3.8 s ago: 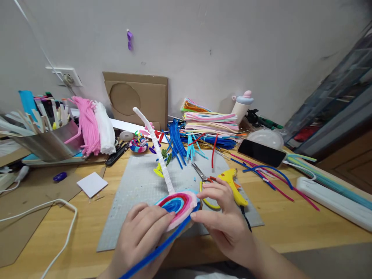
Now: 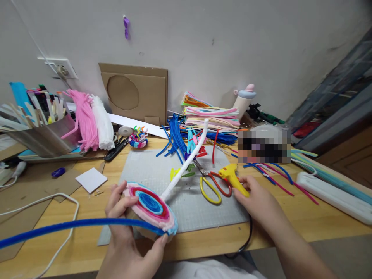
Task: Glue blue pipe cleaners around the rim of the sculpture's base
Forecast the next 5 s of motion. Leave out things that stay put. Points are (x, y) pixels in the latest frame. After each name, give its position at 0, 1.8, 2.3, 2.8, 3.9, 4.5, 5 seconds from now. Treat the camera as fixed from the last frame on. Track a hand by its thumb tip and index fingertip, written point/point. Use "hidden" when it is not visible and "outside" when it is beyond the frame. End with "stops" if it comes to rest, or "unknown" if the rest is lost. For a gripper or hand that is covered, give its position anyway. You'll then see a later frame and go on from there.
round cardboard sculpture base with white stem: (150, 207) hidden (167, 223) (175, 224) (181, 222) stops
long blue pipe cleaner: (81, 223) hidden (222, 162) (185, 162) (204, 137) (204, 122) (200, 144)
yellow hot glue gun: (232, 178) (185, 211) (228, 190) (269, 174) (239, 220) (247, 237) (250, 243)
right hand: (234, 188)/(238, 183) (200, 194)/(185, 232) (233, 171)/(217, 202) (217, 179)/(199, 187) (245, 243)/(240, 231) (252, 268)/(253, 253) outside/(262, 258)

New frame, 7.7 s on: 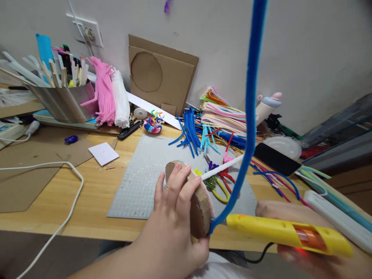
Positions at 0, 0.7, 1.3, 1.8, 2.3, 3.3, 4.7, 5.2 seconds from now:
long blue pipe cleaner: (251, 124) (252, 144) (244, 137) (235, 137) (238, 137) hidden (257, 145) (261, 145)
yellow hot glue gun: (288, 234) (291, 230) (285, 225) (284, 218) (279, 209) (276, 198) (251, 184) (243, 176)
left hand: (193, 227)/(201, 181) (193, 227)/(199, 181) (191, 224)/(196, 182) (192, 223)/(196, 184) (191, 223)/(196, 188) unknown
right hand: (277, 249)/(282, 248) (275, 243)/(276, 244) (277, 241)/(279, 243) (266, 228)/(274, 234) (262, 218)/(273, 225) (257, 206)/(269, 213) (238, 195)/(241, 198) (233, 188)/(234, 191)

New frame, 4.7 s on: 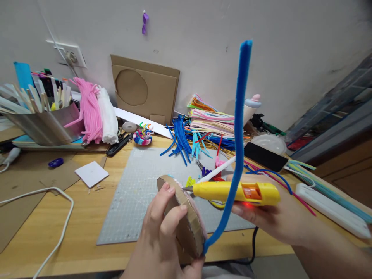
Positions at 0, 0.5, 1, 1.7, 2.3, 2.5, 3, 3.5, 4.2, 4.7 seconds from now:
round cardboard sculpture base with white stem: (186, 219) (187, 220) (188, 219) (190, 219) (190, 219) (190, 219) (185, 217) (180, 210) (178, 204) (189, 209)
long blue pipe cleaner: (239, 151) (242, 150) (244, 151) (244, 155) (243, 156) (248, 155) (228, 153) (201, 148) (178, 143) (175, 150)
yellow hot glue gun: (235, 192) (228, 185) (230, 187) (237, 178) (229, 185) (236, 177) (272, 167) (244, 190) (256, 195) (256, 195)
left hand: (187, 244)/(186, 211) (186, 243)/(184, 211) (188, 244)/(185, 212) (187, 244)/(186, 210) (187, 243)/(186, 211) (187, 242)/(185, 210) (185, 240)/(180, 210) (182, 234)/(174, 202) (179, 213)/(174, 196) (178, 209)/(201, 203)
right hand: (225, 205)/(229, 207) (220, 198)/(223, 200) (222, 201)/(225, 203) (235, 190)/(230, 201) (221, 204)/(227, 202) (232, 184)/(227, 197) (267, 180)/(253, 167) (259, 203)/(247, 187) (198, 234)/(204, 198) (210, 228)/(218, 200)

